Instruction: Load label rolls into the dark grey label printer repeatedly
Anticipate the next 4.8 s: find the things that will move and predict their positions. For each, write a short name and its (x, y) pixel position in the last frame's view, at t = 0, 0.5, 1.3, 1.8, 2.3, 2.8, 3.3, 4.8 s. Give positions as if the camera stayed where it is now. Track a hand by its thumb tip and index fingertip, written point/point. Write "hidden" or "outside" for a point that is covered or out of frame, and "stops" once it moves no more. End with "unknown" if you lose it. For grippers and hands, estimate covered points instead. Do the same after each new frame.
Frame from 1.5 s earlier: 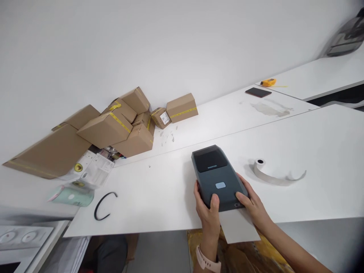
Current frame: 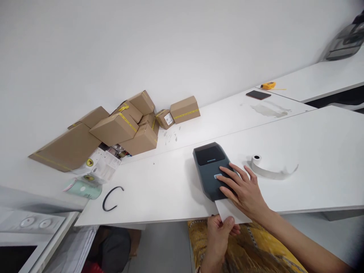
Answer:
dark grey label printer: (214, 171) (215, 172) (211, 162) (211, 160) (211, 159) (209, 157) (212, 159) (212, 159)
large wide white label roll: hidden hidden (212, 165) (212, 165) (211, 165) (211, 166) (246, 152) (237, 157)
left hand: (234, 215)/(238, 226) (204, 193)/(196, 181) (194, 157)/(191, 153) (198, 160)/(193, 154) stops
right hand: (222, 185)/(216, 177) (239, 182)/(235, 165) (211, 118)/(204, 120) (203, 109)/(206, 99) unknown

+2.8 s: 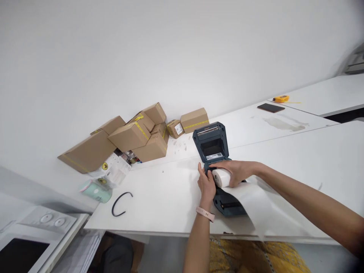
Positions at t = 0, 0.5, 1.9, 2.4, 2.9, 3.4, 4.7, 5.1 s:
large wide white label roll: (223, 177) (261, 165) (251, 170) stops
small narrow white label roll: hidden hidden hidden (227, 173) (224, 175) (225, 176) (227, 183) (227, 182)
left hand: (208, 171)/(200, 163) (208, 170)/(200, 163) (209, 170)/(202, 164) (209, 171)/(203, 164) (214, 169)/(205, 164) (222, 190)/(220, 178) (238, 218)/(248, 221) (238, 221)/(249, 223)
right hand: (232, 185)/(209, 165) (268, 171)/(251, 158) unknown

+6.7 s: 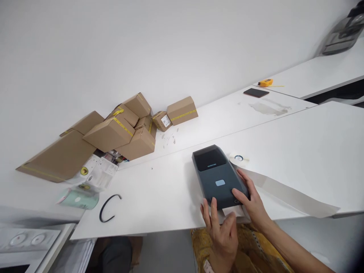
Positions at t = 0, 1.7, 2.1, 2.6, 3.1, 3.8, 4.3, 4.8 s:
dark grey label printer: (217, 177) (217, 176) (217, 176) (215, 177) (217, 177) (216, 174) (211, 163) (211, 163)
small narrow white label roll: hidden hidden hidden hidden hidden (215, 177) (215, 177) (209, 169)
left hand: (225, 218)/(233, 215) (238, 209)/(245, 232) (242, 219)/(247, 244) (221, 204)/(196, 187) unknown
right hand: (233, 187)/(237, 171) (247, 187)/(236, 174) (246, 187)/(236, 174) (229, 194)/(220, 185) (227, 196)/(221, 183) (219, 144)/(213, 131) (205, 114)/(206, 112) (207, 164)/(206, 168)

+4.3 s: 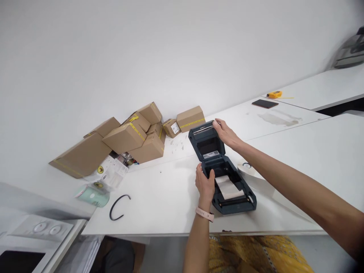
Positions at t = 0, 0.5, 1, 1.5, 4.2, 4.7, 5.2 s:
large wide white label roll: (246, 168) (246, 168) (246, 168) (246, 168) (246, 168) (248, 169) (254, 163)
small narrow white label roll: (223, 181) (217, 174) (219, 173) (217, 172) hidden (264, 172) (264, 172)
right hand: (214, 122)/(215, 120) (215, 169)/(214, 173) (225, 148)/(220, 146) (224, 166)/(216, 160) unknown

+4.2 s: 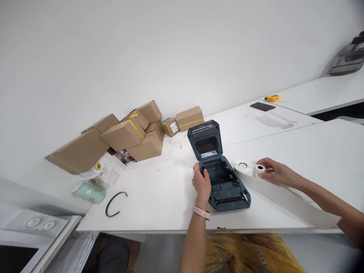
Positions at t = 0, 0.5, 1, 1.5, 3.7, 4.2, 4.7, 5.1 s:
dark grey label printer: (217, 168) (217, 168) (218, 168) (214, 167) (217, 167) (220, 178) stops
large wide white label roll: (243, 169) (244, 169) (250, 162) (215, 173) stops
left hand: (204, 170)/(199, 164) (204, 170)/(200, 163) (204, 170)/(200, 163) (203, 171)/(201, 163) (228, 217)/(235, 226) (238, 223)/(246, 235) (207, 206)/(204, 200) (214, 190)/(206, 182)

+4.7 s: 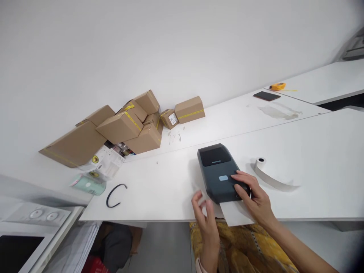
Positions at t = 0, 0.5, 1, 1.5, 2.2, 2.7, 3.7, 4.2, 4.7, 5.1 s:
dark grey label printer: (221, 174) (221, 173) (222, 174) (221, 173) (220, 173) (220, 173) (221, 172) (221, 168) (217, 161) (215, 160)
left hand: (206, 199)/(202, 193) (213, 184)/(205, 175) (210, 192)/(205, 184) (237, 210)/(245, 237) (236, 218)/(248, 236) (205, 196)/(200, 187) (208, 196)/(201, 182) (195, 166)/(189, 157) (202, 164)/(199, 161) (203, 162)/(198, 158)
right hand: (236, 186)/(233, 178) (237, 182)/(238, 169) (251, 190)/(245, 173) (258, 191)/(245, 182) (233, 188)/(223, 179) (224, 190)/(222, 179) (247, 188)/(242, 170) (230, 133)/(219, 127) (214, 108)/(211, 113) (218, 160)/(210, 154)

